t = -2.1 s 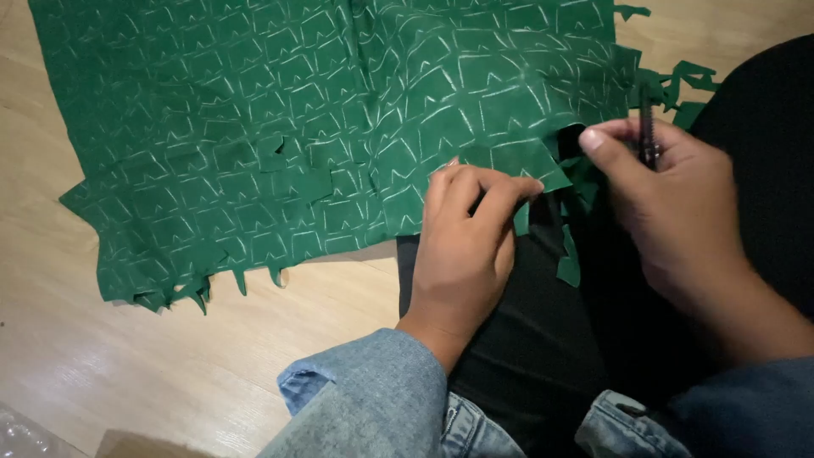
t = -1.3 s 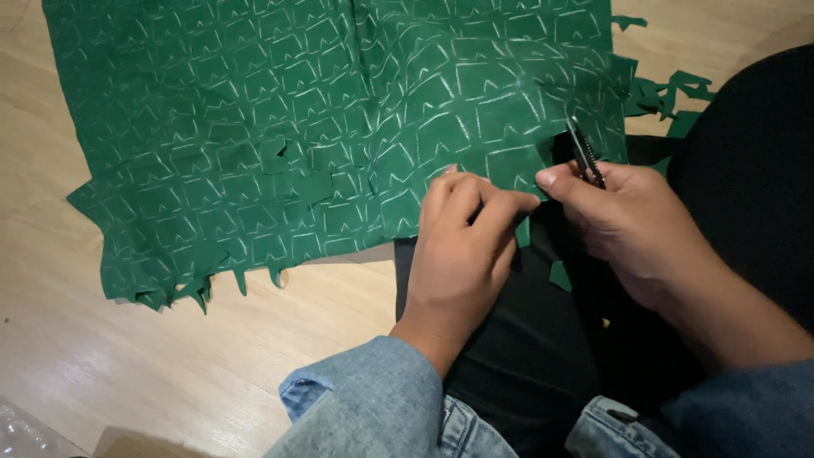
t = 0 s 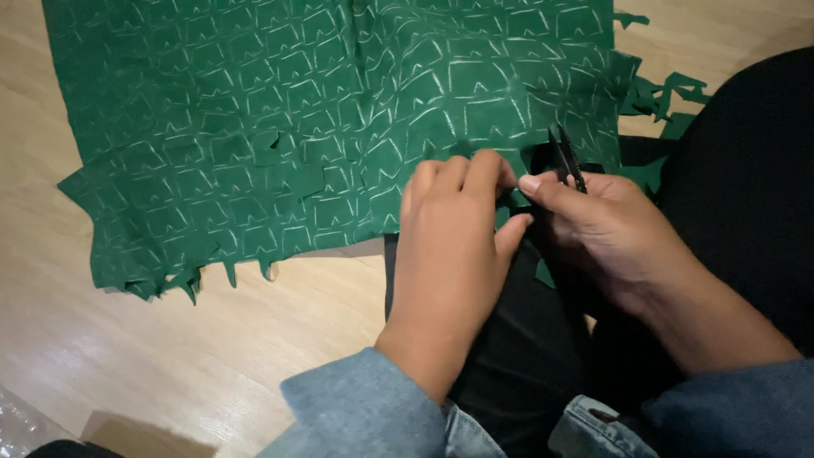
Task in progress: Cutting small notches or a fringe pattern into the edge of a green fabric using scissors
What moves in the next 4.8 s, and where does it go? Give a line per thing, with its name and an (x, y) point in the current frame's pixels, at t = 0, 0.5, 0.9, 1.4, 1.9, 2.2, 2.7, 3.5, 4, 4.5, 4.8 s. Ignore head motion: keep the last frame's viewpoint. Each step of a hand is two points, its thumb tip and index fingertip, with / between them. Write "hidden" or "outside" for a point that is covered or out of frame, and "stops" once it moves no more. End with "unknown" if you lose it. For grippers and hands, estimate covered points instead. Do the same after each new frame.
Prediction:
black thread snips: (568, 163) (565, 163) (555, 173) (552, 174) (556, 173) (553, 174) (558, 177) (560, 159) (585, 175) (569, 204) (563, 206)
green fabric with white markings: (345, 123) (347, 123) (348, 124) (346, 125) (340, 130) (340, 128) (339, 134) (330, 131) stops
left hand: (523, 226)/(505, 188) (492, 196)/(503, 197) (485, 209)/(486, 195) (483, 208)/(486, 199) (485, 214)/(488, 209) (483, 215)/(485, 208) (488, 212)/(499, 200) (494, 224)/(508, 204) (498, 224)/(503, 206) (498, 221)/(503, 205) (484, 221)/(503, 203)
right hand: (526, 182)/(544, 200) (522, 185)/(530, 199) (511, 195)/(533, 217) (510, 195)/(522, 209) (519, 198)/(526, 209) (516, 199)/(521, 209) (517, 202)/(534, 220) (526, 193)/(542, 207) (569, 141)/(543, 219) (542, 184)/(539, 252) (537, 180)/(530, 247)

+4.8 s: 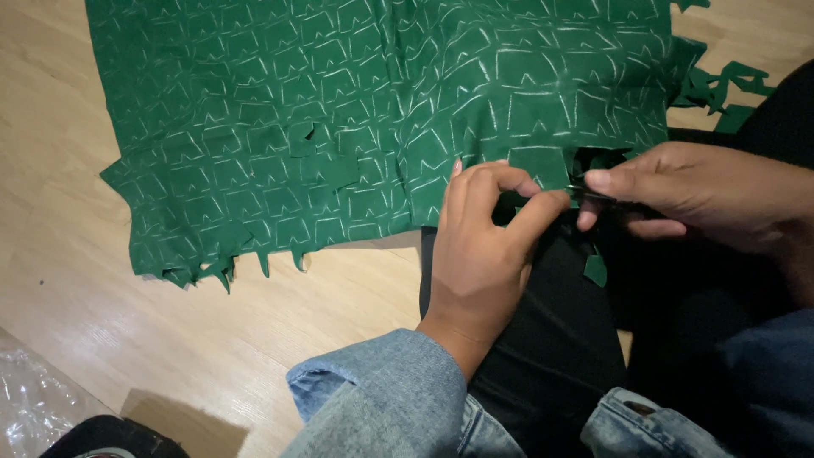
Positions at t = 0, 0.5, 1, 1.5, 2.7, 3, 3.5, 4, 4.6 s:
black thread snips: (617, 201) (613, 200) (612, 199) (611, 201) (599, 204) (598, 204) (597, 205) (597, 204) (616, 176)
left hand: (538, 216)/(561, 197) (546, 214)/(561, 197) (537, 215)/(560, 196) (538, 206)/(557, 200) (568, 210)/(560, 203) (540, 201)/(554, 214) (563, 205)/(556, 215) (528, 203)/(558, 208) (524, 226)/(552, 213)
right hand: (591, 174)/(578, 244) (580, 175)/(588, 245) (577, 175)/(587, 244) (575, 181)/(590, 242) (564, 181)/(573, 241) (564, 185)/(577, 241) (564, 185)/(575, 242) (565, 184)/(589, 236) (596, 154)/(585, 221)

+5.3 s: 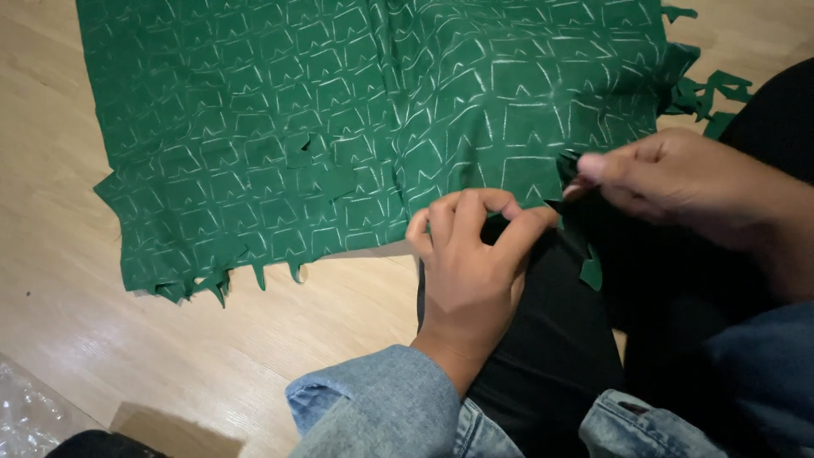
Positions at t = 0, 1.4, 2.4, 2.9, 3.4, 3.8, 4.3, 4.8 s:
black thread snips: (595, 186) (598, 160) (604, 154) (626, 151) (640, 135) (641, 139) (640, 153) (627, 159)
green fabric with white markings: (375, 129) (400, 124) (411, 126) (409, 132) stops
left hand: (524, 228)/(550, 223) (562, 197)/(559, 174) (551, 189)/(554, 151) (547, 183)/(559, 164) (544, 181)/(560, 165) (543, 183)/(558, 165) (547, 185)/(561, 168) (552, 186)/(562, 175)
right hand: (580, 159)/(625, 215) (569, 186)/(557, 190) (573, 173)/(567, 146) (594, 169)/(594, 152) (594, 158)/(608, 150) (593, 156)/(605, 157) (596, 158)/(605, 163) (581, 170)/(584, 140)

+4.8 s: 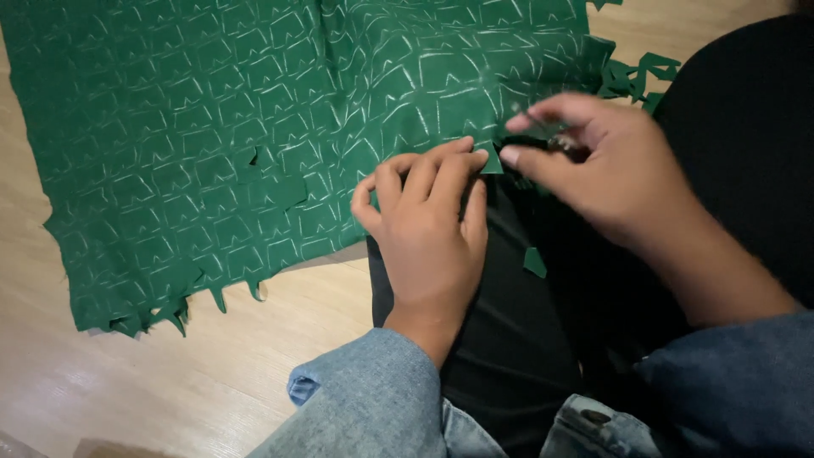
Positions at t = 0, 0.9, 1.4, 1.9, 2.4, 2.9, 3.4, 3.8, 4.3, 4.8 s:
black thread snips: (549, 144) (550, 112) (527, 137) (510, 135) (520, 133) (545, 148) (538, 159) (528, 155) (519, 156) (514, 157)
left hand: (476, 176)/(484, 165) (473, 175)/(481, 165) (473, 173)/(481, 164) (479, 179)/(482, 168) (485, 177)/(487, 164) (481, 180)/(488, 181) (472, 182)/(484, 184) (468, 186)/(485, 184) (463, 203)/(483, 182) (454, 205)/(479, 190)
right hand: (507, 158)/(509, 128) (518, 126)/(519, 131) (520, 115)/(506, 166) (511, 127)/(506, 173) (527, 139)/(492, 156) (518, 125)/(530, 198) (510, 141)/(547, 208) (496, 139)/(556, 186) (490, 142)/(554, 180) (491, 147)/(560, 177)

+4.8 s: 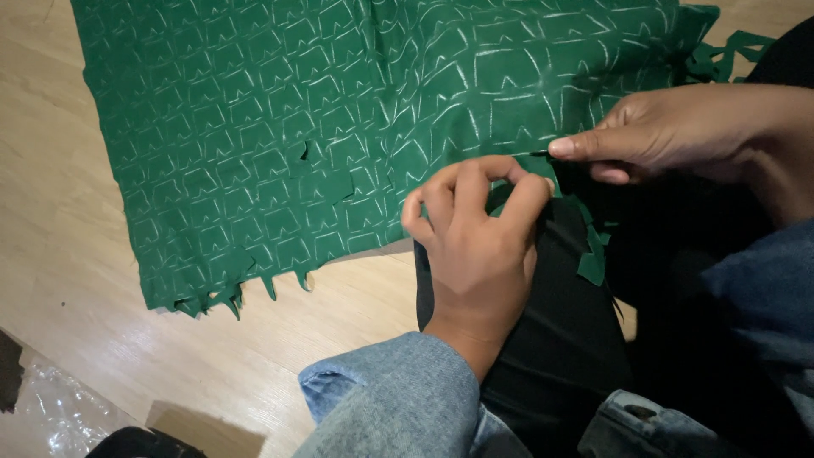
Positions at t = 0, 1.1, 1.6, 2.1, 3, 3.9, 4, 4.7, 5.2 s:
black thread snips: (575, 162) (563, 161) (561, 161) (552, 164) (548, 167) (543, 166) (543, 167) (594, 137) (571, 143)
green fabric with white markings: (371, 125) (368, 124) (359, 126) stops
left hand: (508, 217)/(537, 204) (514, 203)/(541, 198) (518, 192)/(539, 203) (511, 203)/(538, 205) (521, 205)/(539, 208) (526, 196)/(543, 204) (513, 212)/(539, 208) (528, 217)/(541, 207) (531, 222)/(545, 202)
right hand: (550, 150)/(627, 185) (533, 147)/(613, 186) (538, 151)/(618, 178) (526, 154)/(601, 180) (521, 158)/(589, 178) (513, 154)/(593, 178) (512, 157)/(598, 173) (580, 112)/(597, 201) (542, 175)/(575, 191)

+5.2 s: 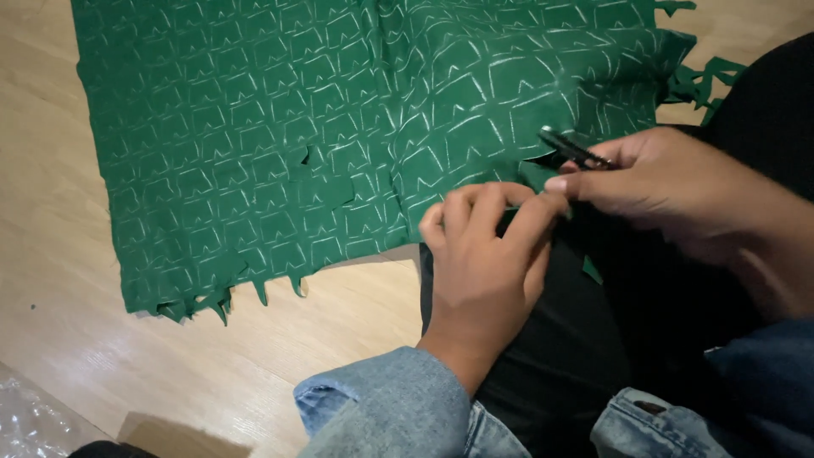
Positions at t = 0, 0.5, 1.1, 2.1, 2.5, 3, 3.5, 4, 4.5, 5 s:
black thread snips: (579, 153) (604, 138) (610, 222) (597, 219) (591, 217) (587, 217) (584, 214) (597, 209) (625, 161) (631, 156)
left hand: (543, 225)/(558, 205) (513, 258)/(554, 211) (539, 227)/(562, 212) (548, 222)/(565, 211) (552, 220)/(564, 212) (549, 222)/(566, 211) (555, 218)/(565, 211) (544, 223)/(562, 210) (521, 233)/(561, 207) (558, 237)/(576, 215)
right hand: (550, 183)/(582, 199) (573, 169)/(611, 187) (608, 204)/(603, 269) (594, 205)/(596, 259) (589, 199)/(583, 260) (591, 201)/(593, 264) (588, 197)/(585, 256) (598, 200)/(605, 263) (582, 184)/(583, 178) (591, 183)/(586, 182)

